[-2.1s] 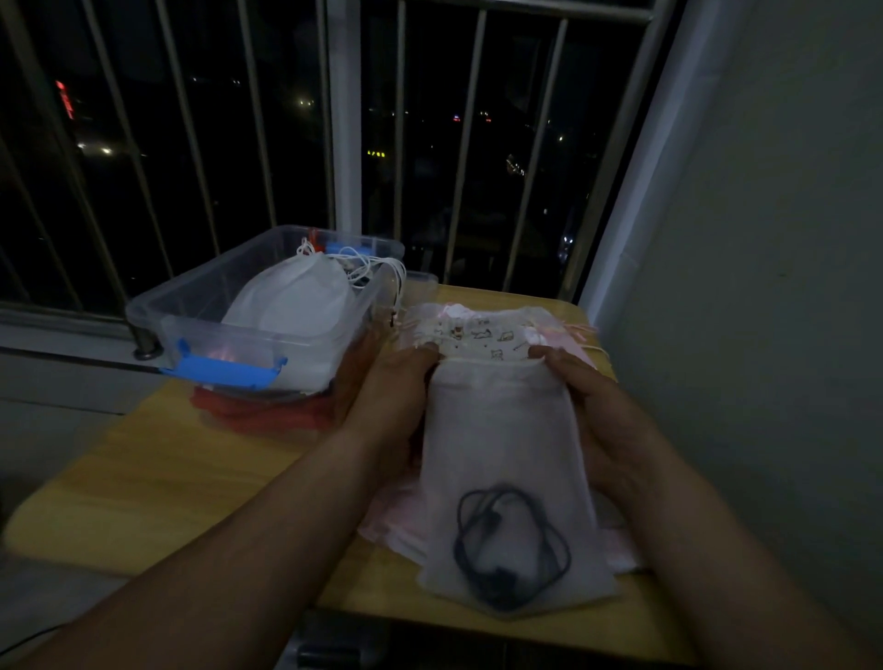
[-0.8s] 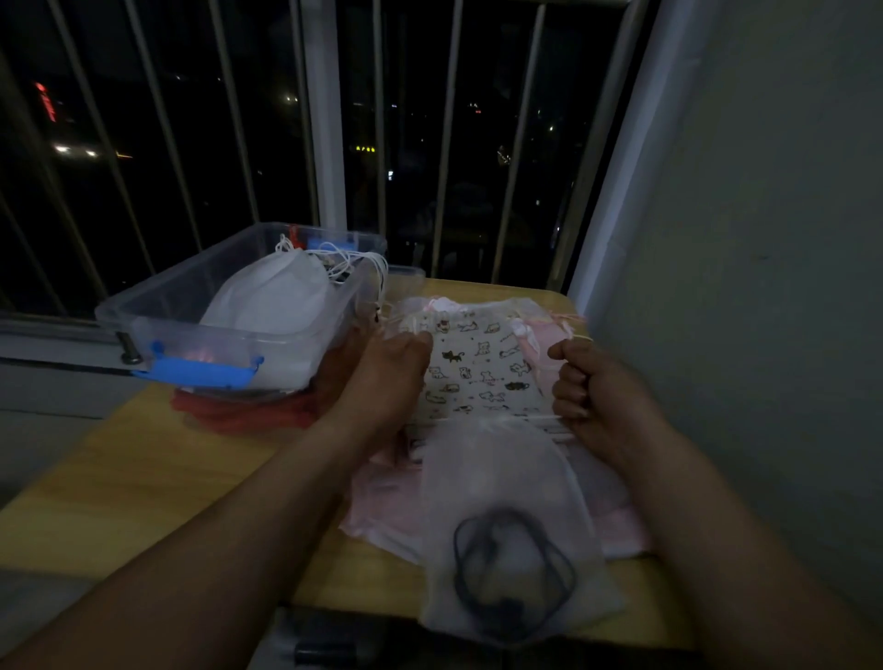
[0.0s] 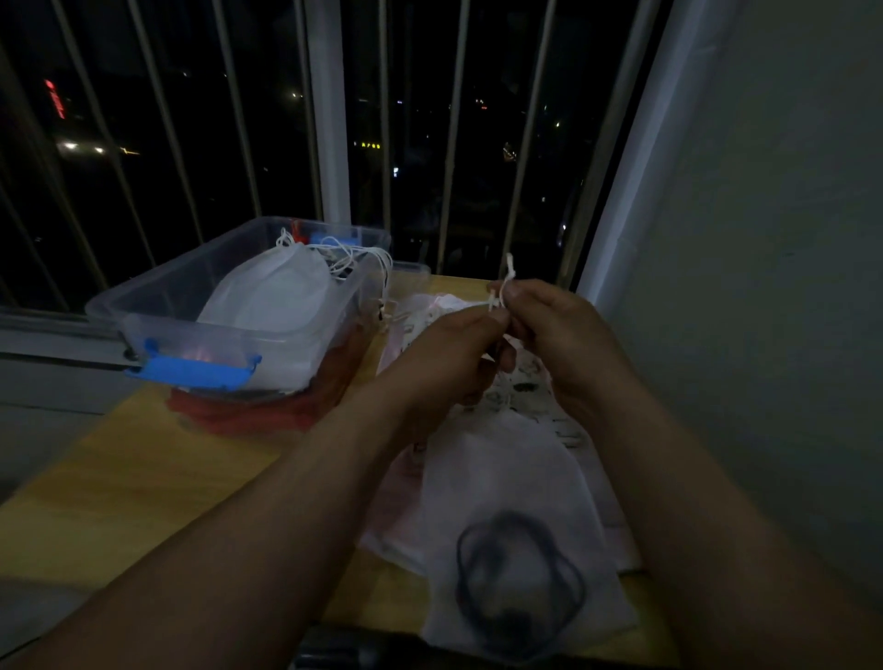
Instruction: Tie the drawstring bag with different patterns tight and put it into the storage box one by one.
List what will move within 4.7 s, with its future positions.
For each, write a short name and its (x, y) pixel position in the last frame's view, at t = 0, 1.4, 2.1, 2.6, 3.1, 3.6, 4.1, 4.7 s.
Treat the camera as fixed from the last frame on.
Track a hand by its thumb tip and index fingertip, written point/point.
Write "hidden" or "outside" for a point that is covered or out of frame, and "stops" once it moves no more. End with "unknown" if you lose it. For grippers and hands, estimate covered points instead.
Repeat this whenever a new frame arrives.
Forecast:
translucent white drawstring bag with black cable: (517, 532) (490, 575) (493, 539) (498, 540) (510, 545) (523, 543) (514, 538) (513, 504)
left hand: (497, 309)/(522, 337) (428, 254)/(472, 254) (482, 383)/(473, 395) (500, 403)/(486, 410) (493, 396)/(482, 413) (483, 402)/(474, 416) (485, 389)/(479, 403) (458, 376)/(448, 392)
right hand: (507, 283)/(489, 294) (449, 417)/(455, 449) (490, 390)/(486, 404) (497, 390)/(498, 394) (494, 382)/(490, 389) (490, 380)/(489, 394) (490, 375)/(486, 382) (518, 365)/(517, 382)

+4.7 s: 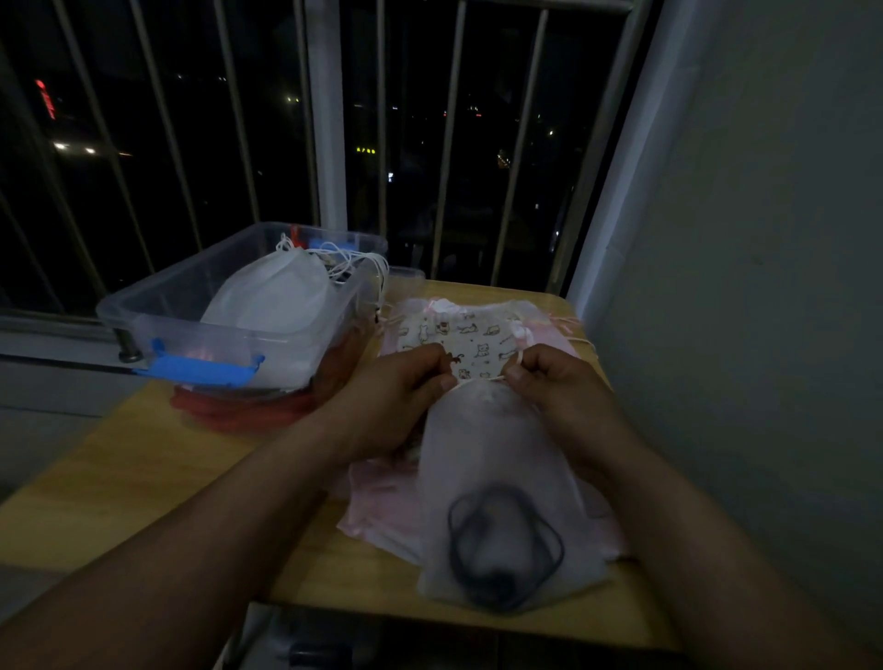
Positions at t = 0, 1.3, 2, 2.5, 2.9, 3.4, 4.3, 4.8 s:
translucent white drawstring bag with black cable: (502, 497) (469, 333) (294, 309) (285, 313) (272, 311) (284, 306) (274, 303) (274, 303)
cream cat-print drawstring bag: (469, 351) (469, 351) (469, 351) (469, 351) (469, 351) (469, 351) (469, 351) (463, 371)
left hand: (451, 376)/(441, 392) (389, 283)/(401, 290) (279, 267)/(281, 245) (264, 244)/(282, 219) (229, 226)/(250, 217) (243, 240)/(265, 219) (421, 375)/(409, 371) (417, 365)/(396, 349)
right hand: (508, 365)/(507, 382) (509, 301)/(498, 305) (299, 222)/(311, 247) (406, 286)/(414, 277) (388, 277)/(380, 279) (370, 223)/(344, 206) (539, 374)/(531, 369) (514, 392)/(536, 408)

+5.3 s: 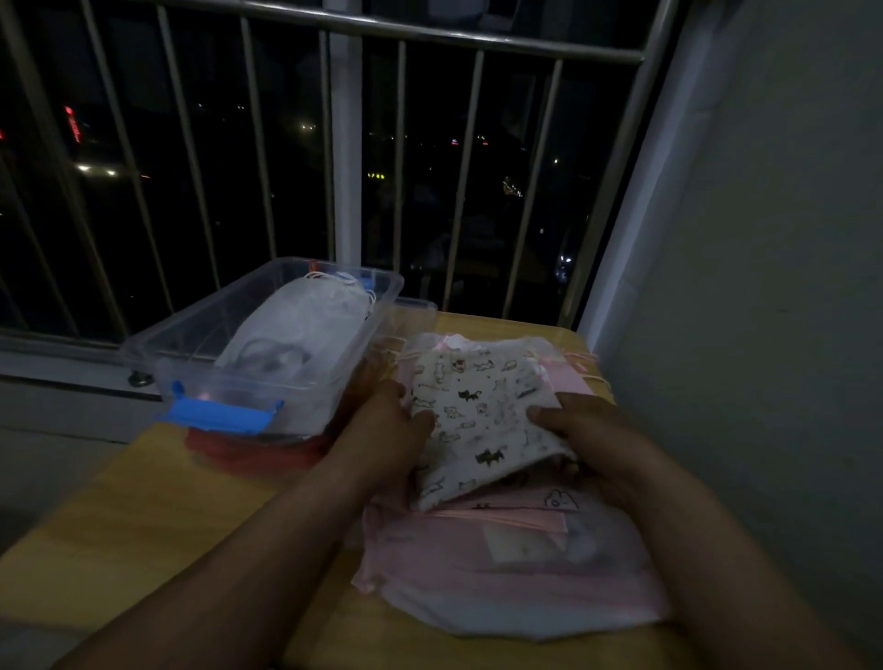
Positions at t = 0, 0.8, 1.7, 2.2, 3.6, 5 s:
cream cat-print drawstring bag: (479, 421) (525, 499) (522, 493) (530, 505) (512, 563) (514, 562)
left hand: (430, 408)/(405, 387) (446, 415)/(436, 429) (468, 372)/(456, 425) (466, 356)/(485, 363) (422, 359)/(435, 385) (476, 369)/(498, 391)
right hand: (530, 412)/(517, 413) (565, 400)/(554, 429) (548, 373)/(529, 369) (569, 357)/(538, 366) (597, 392)/(623, 413) (511, 418)/(497, 423)

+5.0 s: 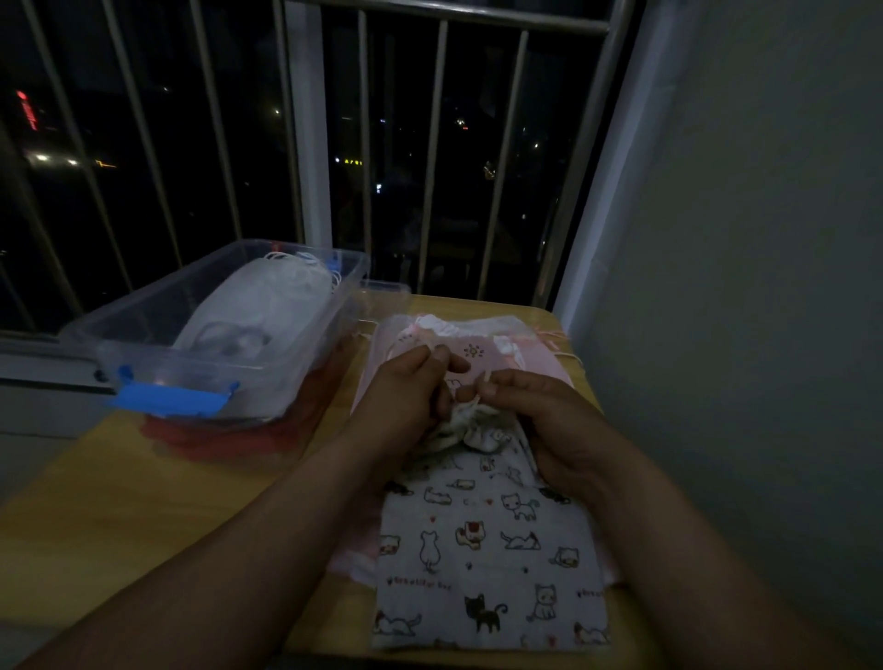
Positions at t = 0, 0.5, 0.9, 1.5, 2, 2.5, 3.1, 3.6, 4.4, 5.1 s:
left hand: (441, 346)/(464, 367) (424, 311)/(460, 315) (464, 330)/(484, 341) (460, 391)/(460, 400) (460, 407)/(461, 421) (472, 415)/(453, 428) (465, 413)/(464, 425) (466, 404)/(463, 418) (462, 393)/(442, 417) (438, 403)/(427, 411)
right hand: (477, 393)/(463, 398) (453, 419)/(450, 437) (462, 410)/(458, 426) (474, 407)/(473, 412) (474, 404)/(473, 410) (472, 401)/(469, 413) (461, 404)/(460, 415) (461, 401)/(457, 405) (471, 390)/(463, 396) (480, 394)/(474, 403)

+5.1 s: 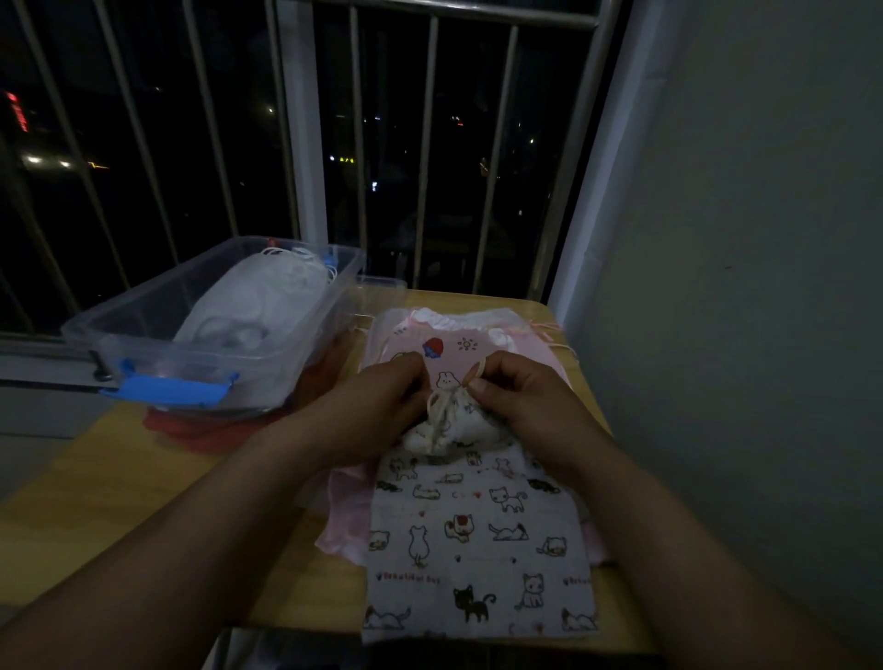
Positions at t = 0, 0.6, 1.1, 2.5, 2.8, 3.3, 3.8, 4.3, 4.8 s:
cream cat-print drawstring bag: (479, 522) (480, 494) (480, 463) (282, 324) (284, 312) (246, 305) stops
pink strawberry-print drawstring bag: (450, 359) (450, 359) (450, 359) (450, 359) (450, 359) (450, 359) (450, 359) (441, 380) (456, 498)
left hand: (434, 392)/(423, 400) (455, 377)/(466, 403) (435, 379)/(453, 398) (302, 287)/(306, 260) (297, 320)/(308, 285) (400, 278)/(426, 266) (399, 384)/(391, 376) (392, 375)/(404, 382) (411, 407)/(413, 421)
right hand: (474, 382)/(468, 391) (505, 343)/(496, 359) (514, 360)/(502, 367) (315, 238)/(294, 242) (336, 259)/(312, 263) (500, 325)/(481, 328) (515, 393)/(504, 396) (528, 366)/(514, 362) (517, 403)/(506, 410)

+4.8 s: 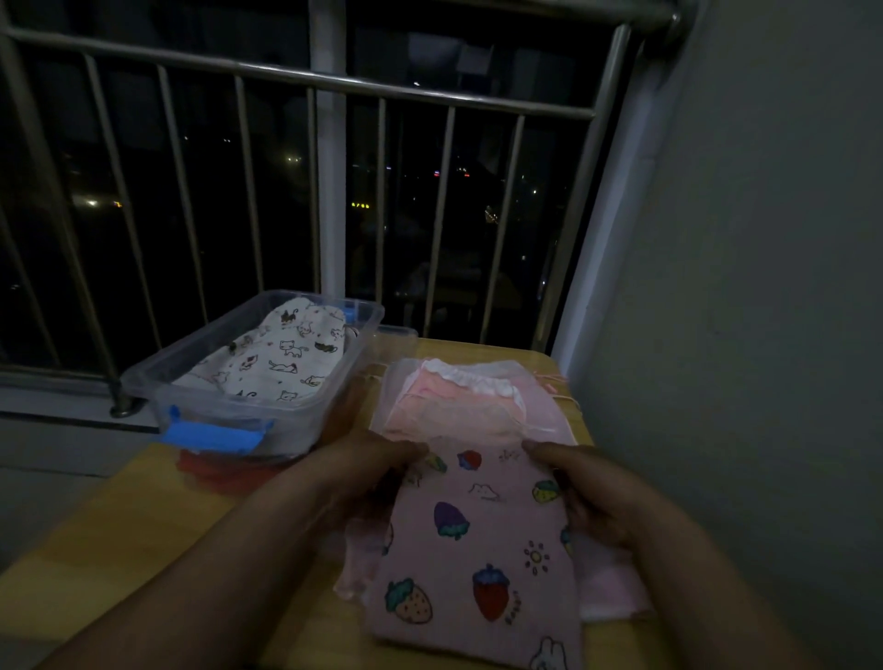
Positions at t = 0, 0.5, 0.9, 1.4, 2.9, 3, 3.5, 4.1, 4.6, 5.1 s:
pink strawberry-print drawstring bag: (476, 546) (477, 547) (480, 556) (480, 556) (488, 591) (489, 592) (491, 593) (488, 599) (483, 603) (485, 614)
left hand: (424, 457)/(425, 469) (427, 438)/(446, 425) (420, 409)/(445, 415) (426, 403)/(435, 408) (492, 455)/(489, 477) (493, 453)/(489, 475) (485, 425)/(481, 446) (435, 394)/(441, 410) (455, 373)/(468, 387) (470, 400)/(463, 393)
right hand: (523, 455)/(513, 461) (516, 436)/(497, 436) (523, 419)/(504, 420) (541, 413)/(528, 420) (505, 403)/(484, 398) (503, 406)/(480, 399) (481, 459)/(478, 473) (475, 454)/(467, 470) (467, 459)/(451, 471) (476, 443)/(477, 474)

